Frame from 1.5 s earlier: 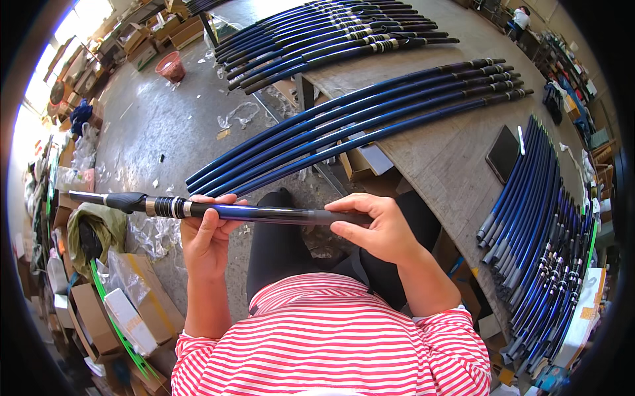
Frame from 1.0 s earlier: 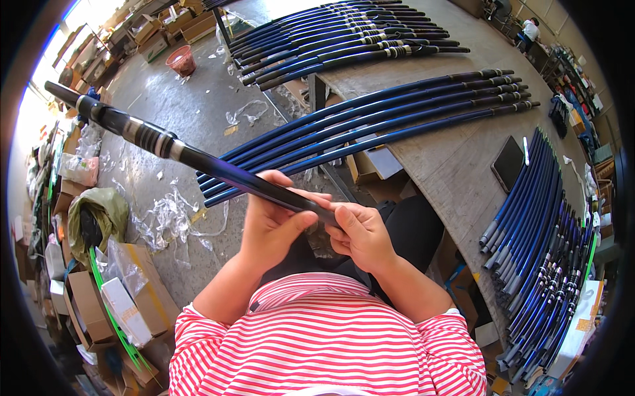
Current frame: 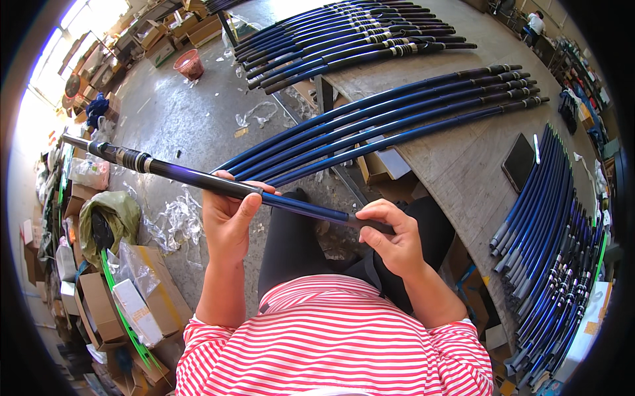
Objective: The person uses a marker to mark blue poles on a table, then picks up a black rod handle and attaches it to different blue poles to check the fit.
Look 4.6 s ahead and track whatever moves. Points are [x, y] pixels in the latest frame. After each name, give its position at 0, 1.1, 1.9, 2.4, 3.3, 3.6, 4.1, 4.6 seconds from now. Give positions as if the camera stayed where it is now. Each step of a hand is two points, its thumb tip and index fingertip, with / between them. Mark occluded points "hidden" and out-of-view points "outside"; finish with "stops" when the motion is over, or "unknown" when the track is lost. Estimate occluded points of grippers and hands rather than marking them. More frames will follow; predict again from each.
blue telescopic rod with black handle: [218, 184] [403, 64] [377, 64] stops
blue telescopic rod with black handle: [362, 100] [362, 100] [362, 100] [388, 79] [438, 139] [454, 164] [509, 197] [341, 27]
left hand: [255, 195]/[236, 174] [353, 86]/[350, 69] [225, 138]/[219, 146] [222, 157]/[212, 155] [246, 270]/[234, 267] [266, 281]/[257, 284] [268, 278]/[257, 293] [261, 214]/[292, 239]
right hand: [363, 231]/[359, 217] [346, 186]/[339, 192] [342, 196]/[341, 200] [344, 199]/[342, 196] [527, 82]/[513, 78] [564, 87]/[553, 89] unknown

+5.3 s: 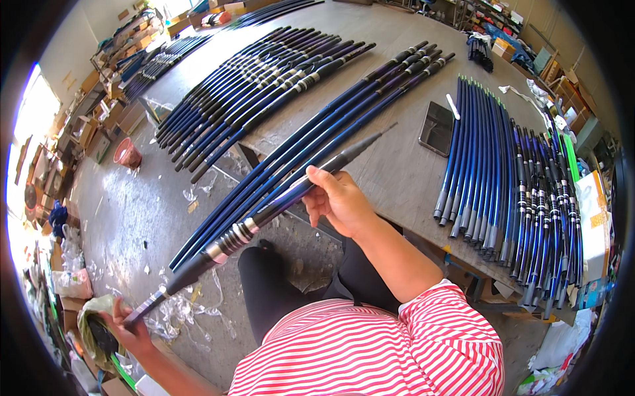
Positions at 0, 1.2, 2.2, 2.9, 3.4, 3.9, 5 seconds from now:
blue telescopic rod with black handle: [263, 218] [207, 273] [187, 273] [173, 182] [303, 105] [283, 114] [278, 118]
left hand: [108, 314]/[121, 301] [152, 290]/[150, 273] [198, 272]/[195, 263] [231, 229]/[213, 210] [286, 137]/[271, 131] [267, 139]/[259, 128] [182, 258]/[175, 260]
right hand: [314, 169]/[297, 184] [294, 257]/[284, 238] [290, 266]/[287, 252] [254, 263]/[266, 285] [270, 231]/[265, 244] [283, 239]/[285, 243] [281, 229]/[279, 232]

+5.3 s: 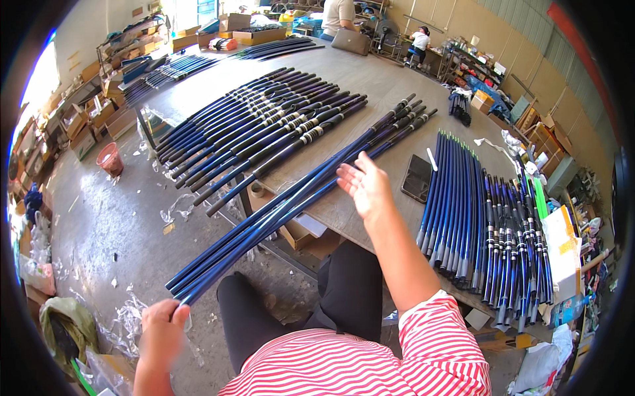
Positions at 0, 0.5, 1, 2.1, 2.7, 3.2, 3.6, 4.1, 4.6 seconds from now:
blue telescopic rod with black handle: [313, 193] [349, 201] [384, 199] [273, 142] [260, 249] [217, 277] [199, 300] [164, 290] [174, 298]
left hand: [185, 311]/[177, 320] [207, 352]/[199, 351] [231, 357]/[230, 370] [213, 298]/[245, 312] [82, 320]/[94, 307] [162, 308]/[152, 285] [135, 322]/[130, 303] [237, 298]/[224, 280] [187, 298]/[177, 287]
right hand: [359, 153]/[353, 161] [404, 138]/[390, 140] [455, 123]/[441, 143] [253, 282]/[241, 247] [323, 201]/[304, 217] [295, 251]/[267, 239] [290, 280]/[279, 261] [264, 293]/[260, 295] [288, 292]/[284, 277]

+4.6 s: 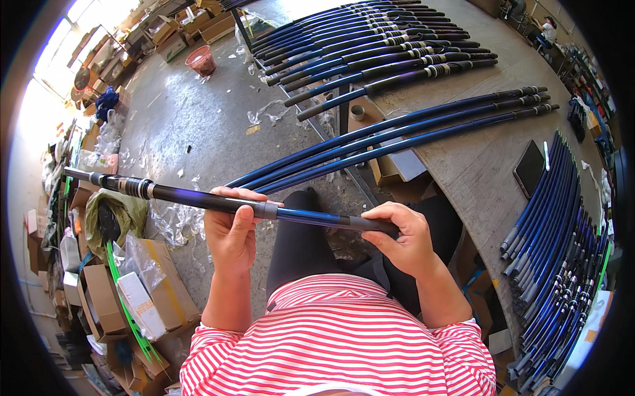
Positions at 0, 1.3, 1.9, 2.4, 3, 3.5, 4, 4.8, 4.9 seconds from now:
blue telescopic rod with black handle: [228, 204] [422, 90] [408, 91] stops
blue telescopic rod with black handle: [379, 126] [379, 126] [379, 126] [407, 118] [425, 139] [454, 161] [472, 170] [518, 153] [523, 122]
left hand: [245, 207]/[237, 192] [399, 106]/[390, 93] [278, 115]/[271, 112] [245, 178]/[246, 175] [261, 227]/[246, 229] [234, 276]/[227, 274] [250, 284]/[245, 282] [303, 229]/[312, 264] [295, 207]/[349, 248]
right hand: [364, 235]/[368, 217] [342, 216]/[344, 221] [348, 220]/[355, 215] [354, 231]/[360, 226] [437, 127]/[421, 125] [520, 129]/[500, 113] [539, 131]/[520, 122] [511, 225]/[429, 237] [398, 259]/[360, 245]

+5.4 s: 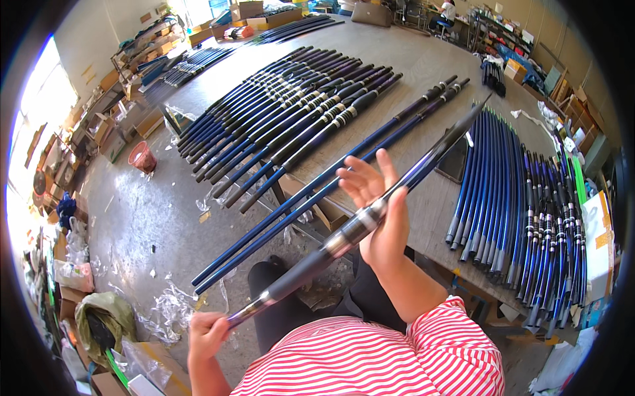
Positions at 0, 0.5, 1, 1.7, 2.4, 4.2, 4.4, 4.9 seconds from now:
blue telescopic rod with black handle: [372, 215] [258, 259] [229, 288] [171, 295] [183, 292] [329, 147] stops
left hand: [219, 317]/[223, 335] [135, 320]/[142, 292] [145, 322]/[150, 306] [273, 300]/[254, 273] [205, 291]/[198, 279] [231, 202]/[223, 199] [197, 262]/[198, 266] [201, 280]/[193, 283]
right hand: [404, 195]/[371, 151] [303, 226]/[281, 241] [339, 225]/[343, 185] [276, 284]/[269, 293] [299, 282]/[293, 270] [301, 255]/[302, 261] [309, 257]/[311, 262] [303, 245]/[297, 248]

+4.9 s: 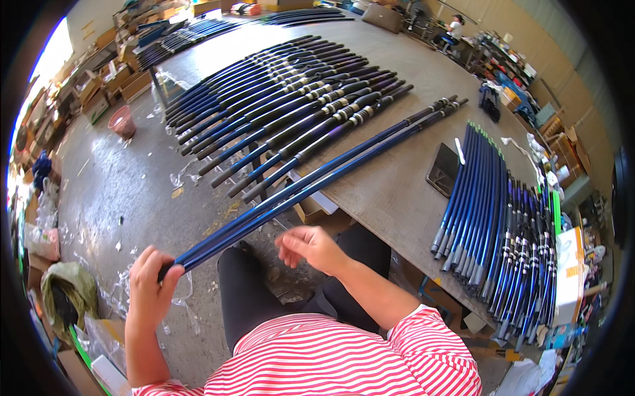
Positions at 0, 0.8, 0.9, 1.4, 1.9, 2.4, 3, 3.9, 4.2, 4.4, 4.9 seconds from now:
blue telescopic rod with black handle: [313, 177] [361, 191] [371, 194] [375, 191] [389, 188] [431, 196] [441, 180] [272, 218] [210, 245] [205, 261] [203, 284]
left hand: [180, 265]/[171, 267] [188, 323]/[189, 330] [193, 327]/[192, 333] [210, 337]/[204, 330] [228, 339]/[220, 339] [238, 332]/[234, 338] [259, 327]/[249, 337] [111, 291]/[126, 297] [96, 300]/[97, 268] [150, 293]/[151, 267] [124, 302]/[131, 284]
right hand: [289, 237]/[281, 239] [435, 156]/[414, 147] [443, 155]/[427, 144] [460, 145]/[441, 135] [501, 139]/[485, 156] [548, 163]/[532, 181] [490, 216]/[442, 254] [380, 182]/[351, 179] [301, 224]/[279, 230] [293, 240]/[272, 233] [336, 251]/[304, 221]

